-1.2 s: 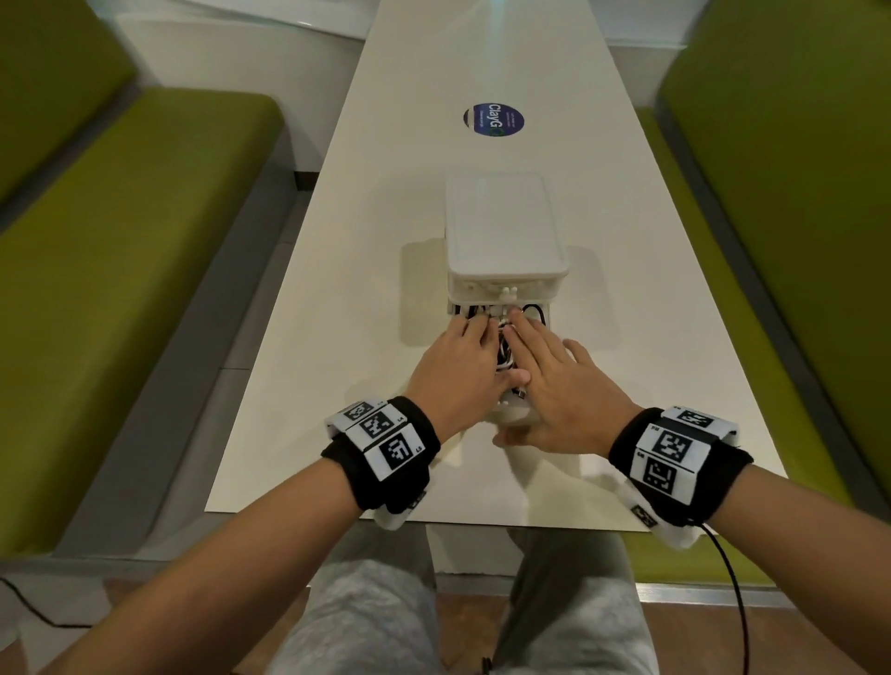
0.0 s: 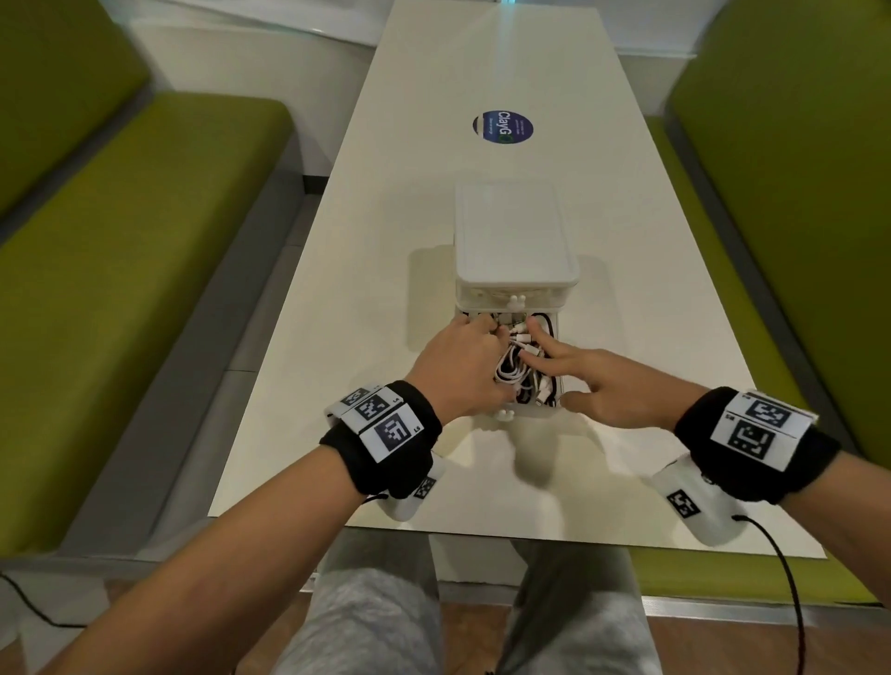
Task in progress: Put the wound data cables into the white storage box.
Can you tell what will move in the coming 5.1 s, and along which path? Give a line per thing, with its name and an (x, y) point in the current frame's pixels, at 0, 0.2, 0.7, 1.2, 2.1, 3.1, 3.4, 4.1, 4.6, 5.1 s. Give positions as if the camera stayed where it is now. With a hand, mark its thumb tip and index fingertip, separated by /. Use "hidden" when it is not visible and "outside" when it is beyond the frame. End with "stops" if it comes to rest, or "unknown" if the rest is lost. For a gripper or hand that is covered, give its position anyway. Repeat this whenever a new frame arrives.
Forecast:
clear plastic drawer: (508, 367) (508, 367) (508, 367) (508, 367) (508, 367) (495, 351) (493, 352) (496, 347) (500, 340) (499, 335)
bunch of wound black and white data cables: (518, 359) (518, 358) (515, 351) (514, 351) (500, 352) (491, 340) (492, 341) (495, 337) stops
left hand: (513, 386)/(501, 336) (513, 385)/(505, 331) (533, 390)/(495, 337) (524, 384)/(506, 331) (476, 249)/(485, 225) (481, 321)/(503, 253) (488, 312)/(514, 270) (466, 316)/(509, 303) (509, 336)/(503, 319) (502, 353)/(497, 320)
right hand: (561, 396)/(514, 352) (541, 391)/(514, 358) (533, 389)/(519, 363) (530, 386)/(518, 363) (530, 407)/(520, 358) (539, 375)/(511, 322) (543, 376)/(512, 330) (531, 373)/(517, 330) (551, 372)/(514, 317) (548, 359)/(526, 320)

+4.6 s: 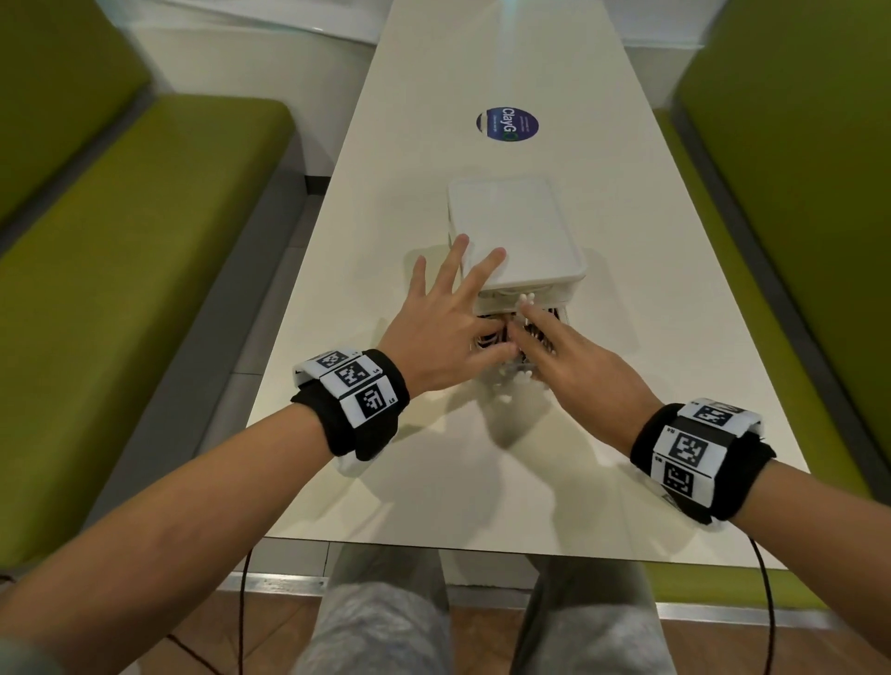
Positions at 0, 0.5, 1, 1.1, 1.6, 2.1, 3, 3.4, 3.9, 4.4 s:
clear plastic drawer: (510, 349) (508, 344) (510, 340) (511, 340) (511, 340) (514, 340) (515, 329) (510, 326) (519, 329) (502, 308)
left hand: (518, 345)/(511, 326) (511, 362)/(505, 326) (498, 357)/(500, 336) (496, 350)/(496, 334) (491, 351)/(495, 330) (483, 351)/(496, 260) (476, 327)/(497, 263) (480, 334)/(452, 232) (491, 334)/(450, 244) (448, 313)/(438, 227)
right hand: (562, 380)/(523, 324) (558, 366)/(535, 326) (552, 345)/(535, 331) (552, 342)/(533, 326) (568, 343)/(545, 331) (524, 352)/(565, 309) (522, 338)/(555, 302) (520, 348)/(551, 315) (524, 335)/(551, 317) (516, 305)/(537, 293)

